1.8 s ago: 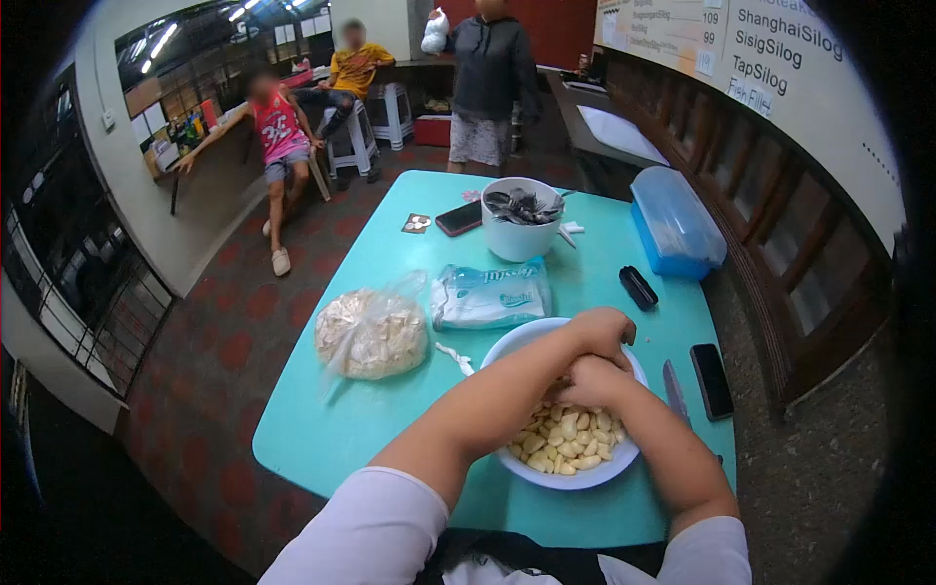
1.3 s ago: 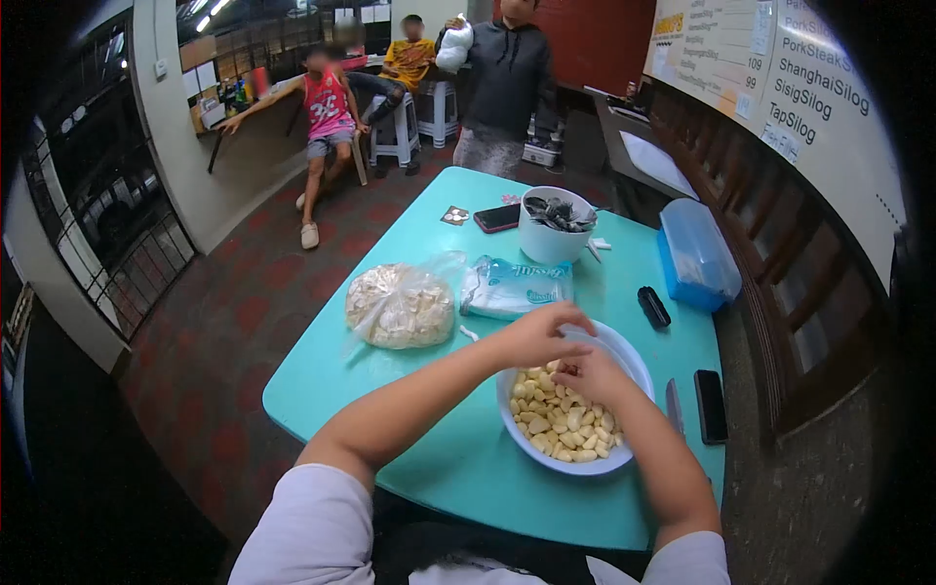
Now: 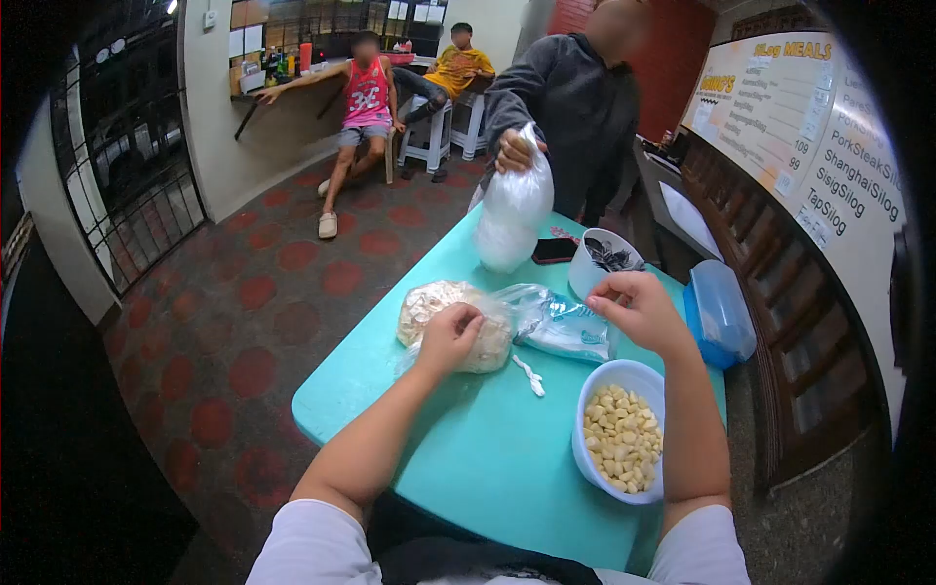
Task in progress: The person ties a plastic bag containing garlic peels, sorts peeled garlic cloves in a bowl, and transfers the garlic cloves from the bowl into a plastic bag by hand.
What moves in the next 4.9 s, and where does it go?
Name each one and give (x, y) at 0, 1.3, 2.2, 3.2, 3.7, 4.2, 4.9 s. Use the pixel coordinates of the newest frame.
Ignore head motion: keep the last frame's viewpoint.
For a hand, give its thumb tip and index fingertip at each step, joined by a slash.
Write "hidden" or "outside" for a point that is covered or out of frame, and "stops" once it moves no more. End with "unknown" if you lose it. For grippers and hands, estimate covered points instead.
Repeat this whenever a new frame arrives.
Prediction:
white filled plastic pack: (513, 212) (508, 235) (524, 220) (524, 223) (530, 231) (537, 227) (537, 226)
clear thin plastic bag: (515, 202) (511, 222) (528, 207) (526, 211) (543, 215) (551, 195) (692, 115)
right hand: (591, 306)/(594, 303) (552, 241)/(555, 231) (555, 222)/(555, 213) (548, 191)/(556, 185) (536, 180)/(572, 177) (568, 151)/(588, 148) (776, 107)/(791, 111)

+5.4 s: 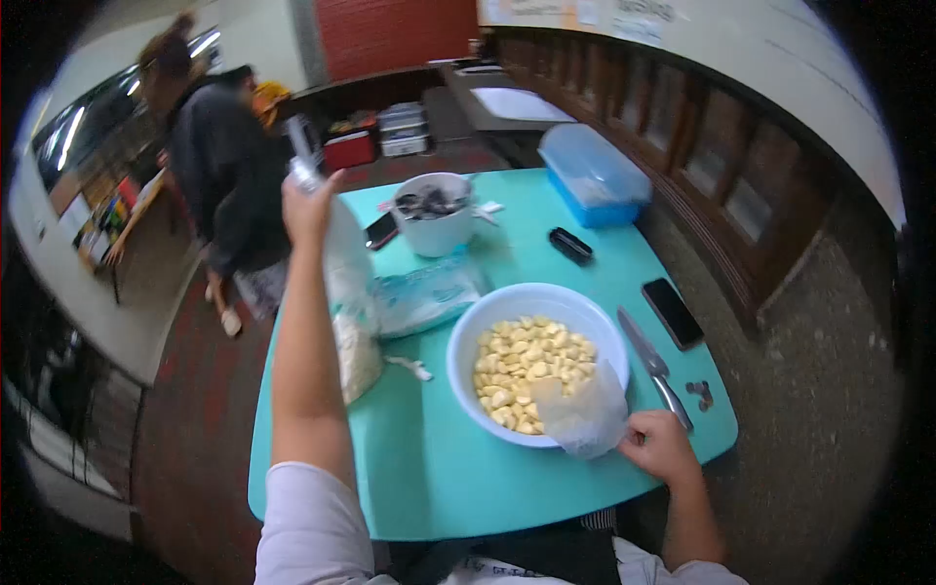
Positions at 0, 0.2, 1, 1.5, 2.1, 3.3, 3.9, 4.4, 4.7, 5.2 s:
white filled plastic pack: (339, 249) (338, 243) (584, 162) (659, 196) stops
clear thin plastic bag: (582, 411) (620, 407) (604, 406) (619, 405) (618, 402) (573, 445) (473, 413) (515, 423) (547, 421) (535, 397)
left hand: (336, 173)/(301, 174) (324, 181)/(316, 182) (587, 20)/(576, 46) (679, 136)/(662, 132) (679, 179)/(651, 168) (511, 468)/(529, 443) (468, 450)/(466, 434) (449, 456)/(431, 463) (521, 460)/(502, 445) (478, 416)/(477, 410)
right hand: (618, 444)/(638, 443) (624, 456)/(641, 454) (625, 451)/(636, 452) (623, 460)/(633, 459) (614, 474)/(626, 470) (614, 376)/(616, 366) (500, 442)/(485, 425) (575, 380)/(570, 374) (591, 395)/(599, 384) (566, 429)/(576, 431)

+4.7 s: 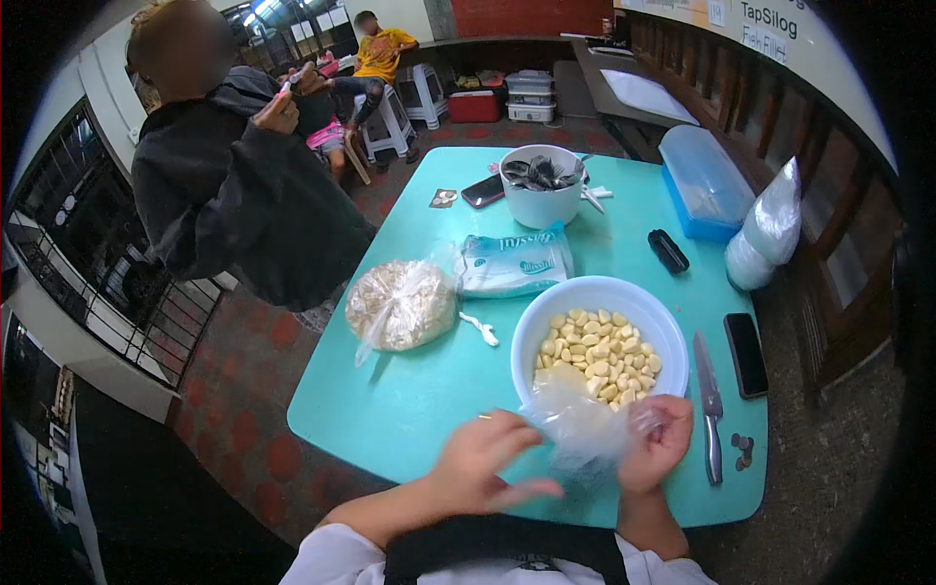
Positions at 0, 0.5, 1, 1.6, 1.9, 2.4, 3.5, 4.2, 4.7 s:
clear thin plastic bag: (582, 424) (577, 396) (553, 408) (529, 428) (568, 373) (557, 325) (602, 344) (568, 369) (576, 363)
left hand: (540, 454)/(528, 432) (517, 397)/(517, 391) (498, 425)/(498, 410) (482, 417)/(482, 400) (517, 382)/(538, 327) (524, 336)/(528, 283) (544, 355)/(563, 322) (546, 386)/(569, 330) (526, 347)/(571, 308)
right hand: (633, 413)/(645, 405) (597, 439)/(603, 445) (592, 414)/(583, 419) (558, 458)/(582, 449) (610, 404)/(619, 392) (576, 414)/(588, 373) (636, 361)/(634, 360) (564, 352)/(569, 337) (599, 351)/(608, 330)

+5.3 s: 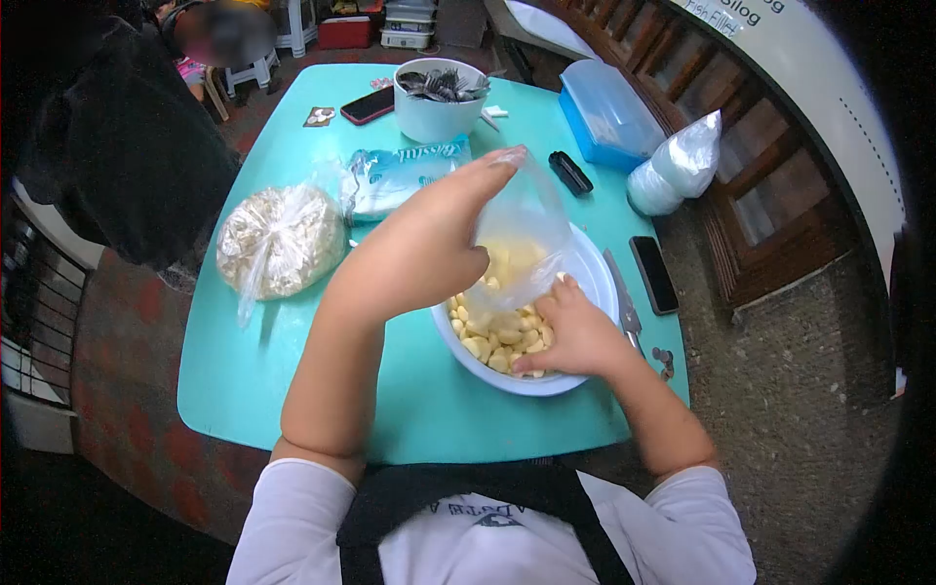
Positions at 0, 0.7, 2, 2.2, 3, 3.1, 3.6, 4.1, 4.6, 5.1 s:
clear thin plastic bag: (516, 241) (500, 265) (519, 283) (520, 289) (534, 286) (520, 277) (510, 296) (497, 289) (497, 284) (487, 287)
handful of peeled garlic cloves: hidden hidden (594, 342) (618, 335) (514, 287) (519, 289) hidden hidden hidden hidden
left hand: (470, 245)/(514, 158) (458, 270)/(501, 186) (487, 286)/(533, 209) (495, 293)/(542, 213) (496, 272)/(528, 184) (483, 255)/(515, 165) (484, 284)/(540, 168) (480, 258)/(537, 144) (489, 283)/(537, 160) (491, 279)/(529, 162)
right hand: (522, 362)/(536, 294) (518, 417)/(519, 349) (588, 331)/(562, 299) (626, 330)/(598, 285) (595, 349)/(581, 284) (637, 332)/(615, 286) (516, 383)/(517, 303) (508, 419)/(507, 344) (505, 411)/(509, 344) (502, 422)/(508, 355)

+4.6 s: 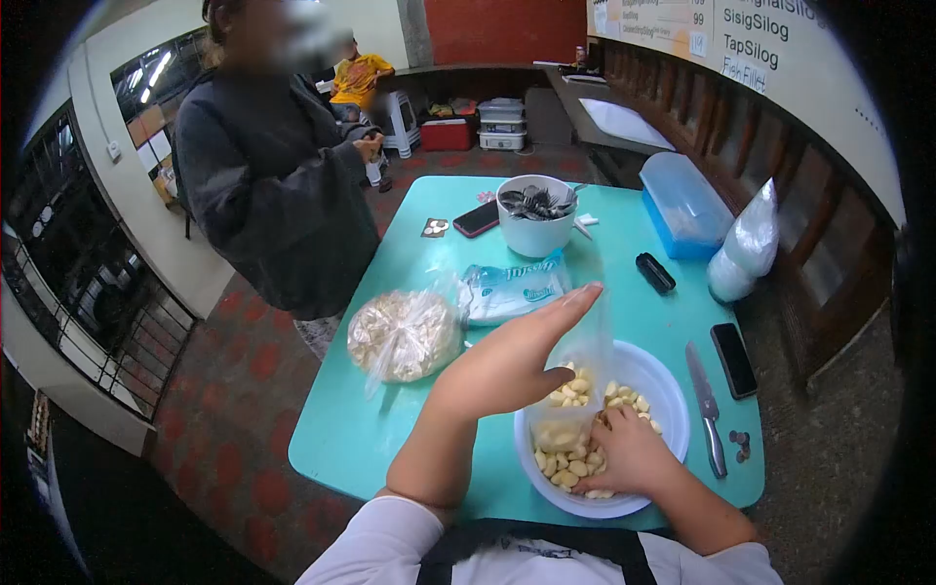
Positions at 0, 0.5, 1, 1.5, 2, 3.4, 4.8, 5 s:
clear thin plastic bag: (570, 377) (564, 380) (573, 387) (578, 386) (564, 410) (564, 409) (550, 457) (565, 439)
left hand: (566, 376)/(597, 283) (568, 374)/(593, 284) (569, 380)/(604, 302) (558, 392)/(606, 313) (549, 394)/(597, 326) (534, 391)/(595, 323) (576, 398)/(642, 301) (560, 393)/(638, 355)
right hand: (581, 486)/(591, 430) (578, 496)/(590, 440) (577, 498)/(591, 439) (574, 494)/(592, 448) (565, 519)/(589, 479) (573, 518)/(578, 476) (592, 352)/(559, 358) (579, 386)/(555, 393)

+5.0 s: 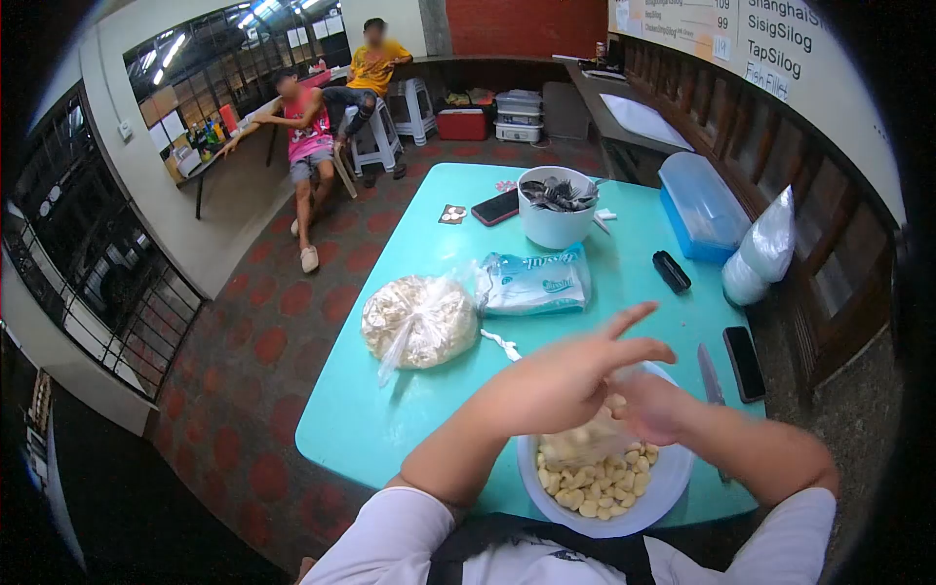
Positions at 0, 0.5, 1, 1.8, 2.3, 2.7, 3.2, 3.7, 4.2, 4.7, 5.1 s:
clear thin plastic bag: (589, 431) (608, 416) (622, 418) (614, 409) (620, 414) (617, 410) (622, 404) (613, 407) (619, 420) (601, 433) (604, 414)
handful of peeled garlic cloves: hidden hidden hidden hidden hidden hidden (591, 498) (630, 473) (730, 398) (644, 423) hidden
left hand: (586, 384)/(665, 349) (567, 377)/(617, 358) (596, 357)/(658, 286) (595, 348)/(652, 291) (597, 358)/(658, 308) (597, 359)/(660, 310) (591, 363)/(658, 312) (585, 360)/(645, 306) (614, 373)/(667, 313) (634, 406)/(686, 343) (604, 370)/(658, 299)
right hand: (600, 380)/(574, 385) (650, 408)/(664, 372) (586, 519)/(584, 496) (566, 511)/(555, 468) (560, 509)/(546, 472) (564, 510)/(549, 484) (569, 509)/(574, 496) (612, 479)/(612, 475) (763, 349)/(735, 364) (655, 369)/(623, 364) (614, 429)/(621, 369)

